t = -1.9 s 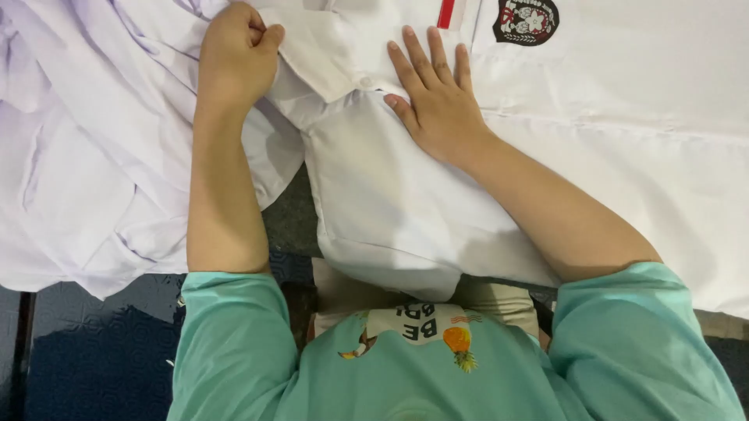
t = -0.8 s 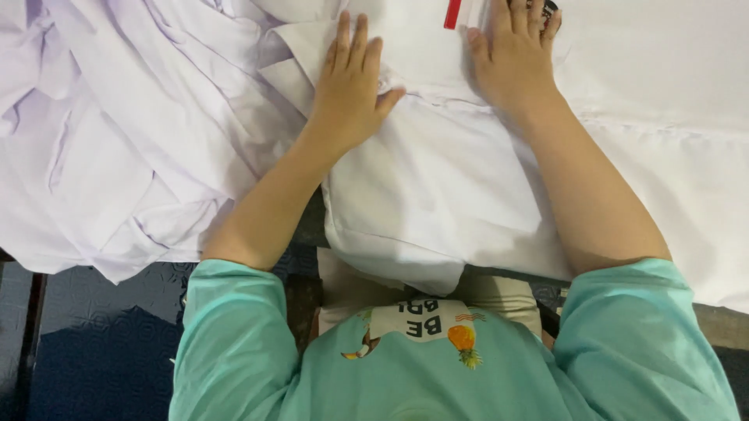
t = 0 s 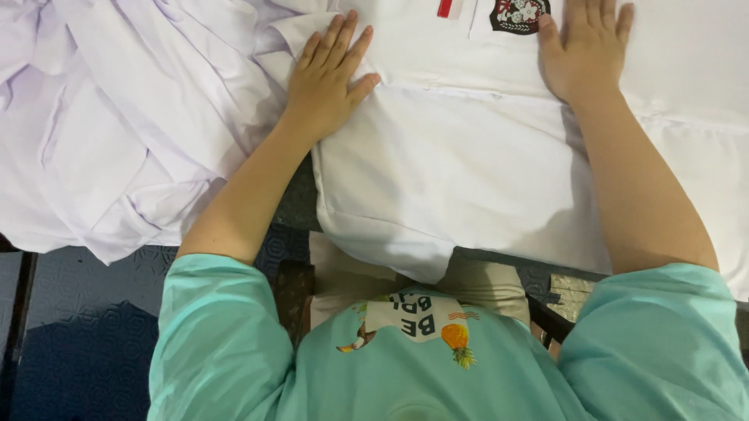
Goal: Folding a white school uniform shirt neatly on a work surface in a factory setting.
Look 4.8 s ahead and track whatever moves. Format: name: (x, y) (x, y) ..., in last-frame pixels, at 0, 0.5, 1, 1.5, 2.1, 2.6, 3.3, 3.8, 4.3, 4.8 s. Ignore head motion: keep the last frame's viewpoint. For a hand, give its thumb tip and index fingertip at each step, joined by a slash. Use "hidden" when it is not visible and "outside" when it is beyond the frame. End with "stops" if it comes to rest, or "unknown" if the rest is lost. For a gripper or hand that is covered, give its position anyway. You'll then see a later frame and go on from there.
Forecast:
white school uniform shirt with badge: (532, 103) (532, 102) (535, 103) (528, 96) (517, 90) stops
left hand: (375, 76)/(368, 28) (317, 50)/(309, 5) (329, 45)/(324, 19) (429, 75)/(431, 74) (433, 68)/(435, 66) (433, 64)/(437, 68) (434, 64)/(436, 68) (434, 70)/(434, 73) (435, 76)/(435, 79) (432, 86)/(431, 76)
right hand: (547, 15)/outside (672, 49)/(707, 19) (748, 25)/outside (457, 103)/(455, 105) (434, 90)/(434, 84) (424, 100)/(424, 92) (426, 97)/(435, 93) (432, 80)/(441, 84) (435, 81)/(449, 86) (444, 81)/(449, 84)

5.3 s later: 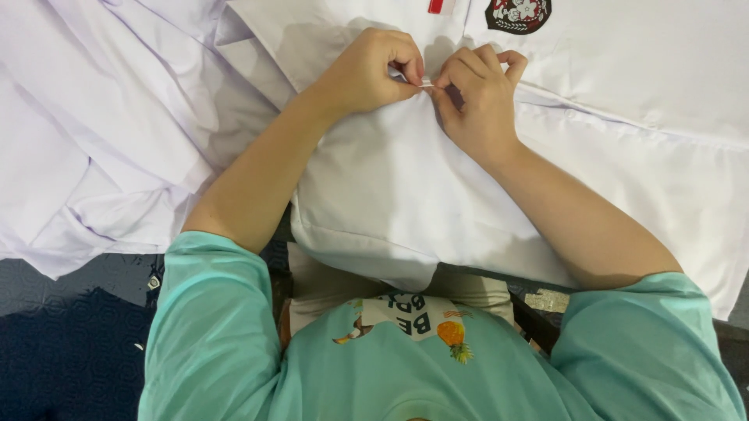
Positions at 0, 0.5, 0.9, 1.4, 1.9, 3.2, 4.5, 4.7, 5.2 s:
left hand: (416, 88)/(412, 89) (416, 89)/(414, 88) (416, 90)/(415, 88) (417, 89)/(411, 88) (411, 79)/(414, 71) (353, 86)/(372, 36) (321, 86)/(369, 56) (315, 90)/(367, 54) (386, 106)/(402, 64)
right hand: (436, 86)/(445, 91) (434, 83)/(440, 85) (439, 86)/(437, 84) (450, 80)/(436, 81) (444, 95)/(431, 96) (598, 55)/(606, 18) outside outside (746, 159)/outside

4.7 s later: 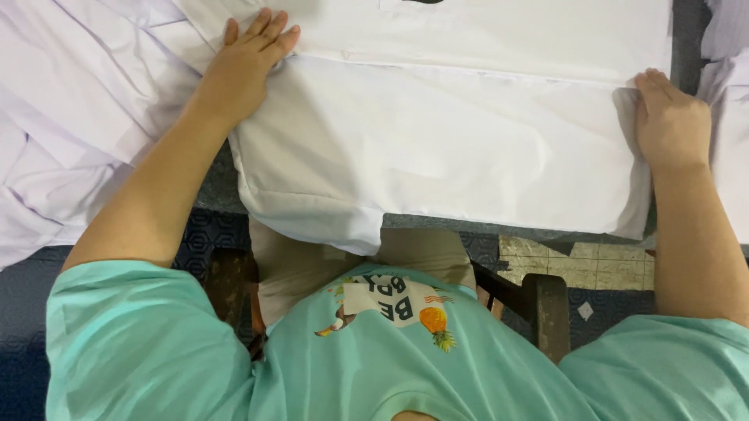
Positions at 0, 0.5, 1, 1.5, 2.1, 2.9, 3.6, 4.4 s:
left hand: (250, 65)/(295, 29) (315, 72)/(326, 33) (411, 58)/(413, 63) (345, 49)/(351, 50) (398, 64)/(402, 47) (406, 49)/(414, 47) (406, 46)/(416, 46) (416, 48)/(420, 48)
right hand: (647, 90)/(639, 76) (630, 94)/(633, 66) (428, 75)/(420, 67) (421, 57)/(423, 58) (416, 58)/(424, 56) (421, 64)/(412, 60) (417, 61)/(423, 59) (417, 51)/(424, 56)

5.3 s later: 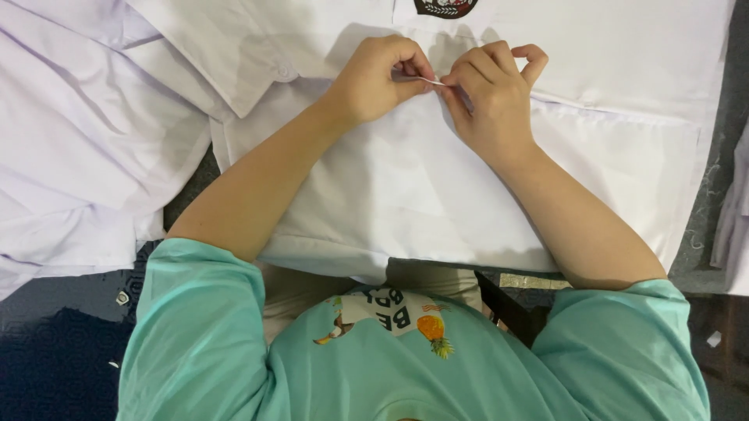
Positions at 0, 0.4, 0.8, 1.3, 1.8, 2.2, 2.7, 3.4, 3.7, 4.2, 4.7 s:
left hand: (434, 87)/(429, 81) (432, 88)/(423, 93) (428, 80)/(425, 87) (425, 78)/(427, 73) (417, 97)/(429, 66) (423, 78)/(430, 40) (436, 107)/(429, 43) (497, 99)/(493, 88) (511, 73)/(514, 80) (510, 81)/(514, 85) (511, 81)/(518, 84)
right hand: (441, 76)/(451, 86) (450, 77)/(452, 89) (464, 79)/(450, 86) (457, 73)/(445, 76) (462, 85)/(466, 80) (487, 100)/(485, 95) (499, 107)/(517, 104) (529, 127)/(524, 113) (523, 105)/(518, 91) (515, 103)/(517, 90) (518, 111)/(517, 101)

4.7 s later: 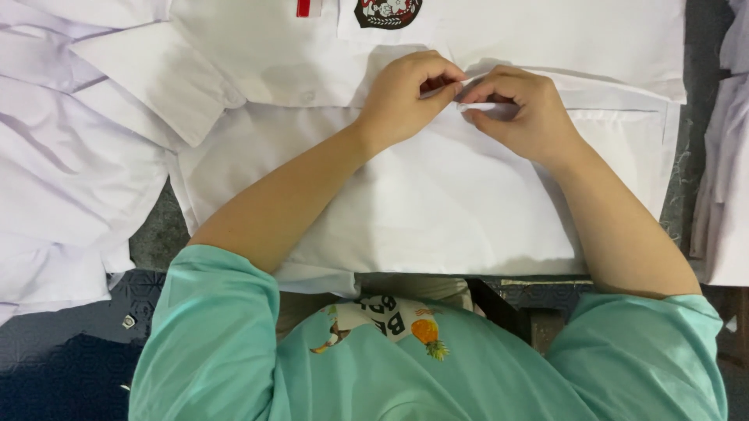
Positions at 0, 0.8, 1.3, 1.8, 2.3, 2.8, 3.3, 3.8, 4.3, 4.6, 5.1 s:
left hand: (457, 86)/(464, 88) (458, 87)/(463, 87) (461, 99)/(465, 98) (459, 100)/(458, 94) (452, 104)/(445, 109) (451, 102)/(454, 107) (450, 97)/(457, 94) (453, 104)/(470, 74) (453, 106)/(497, 75) (463, 109)/(488, 70) (462, 108)/(491, 90)
right hand: (468, 115)/(464, 105) (465, 100)/(472, 102) (466, 98)/(482, 77) (467, 94)/(480, 105) (472, 101)/(481, 108) (478, 100)/(482, 105) (475, 86)/(468, 94) (509, 95)/(516, 80) (649, 101)/(651, 97) (661, 107)/(673, 119) (667, 110)/(666, 107)

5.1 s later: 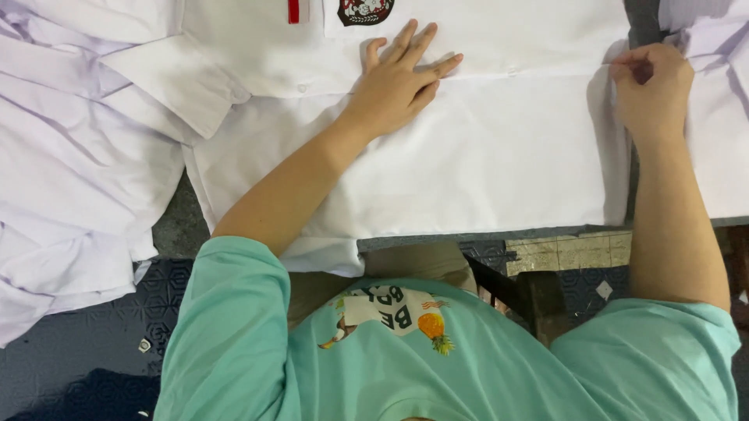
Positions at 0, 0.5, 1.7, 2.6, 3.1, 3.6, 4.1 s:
left hand: (435, 82)/(459, 64) (465, 87)/(484, 69) (495, 61)/(500, 63) stops
right hand: (618, 69)/(616, 66) (579, 77)/(578, 76) (506, 81)/(512, 74) (505, 78)/(515, 69) (502, 76)/(516, 74) (503, 74)/(515, 76) (507, 66)/(520, 69)

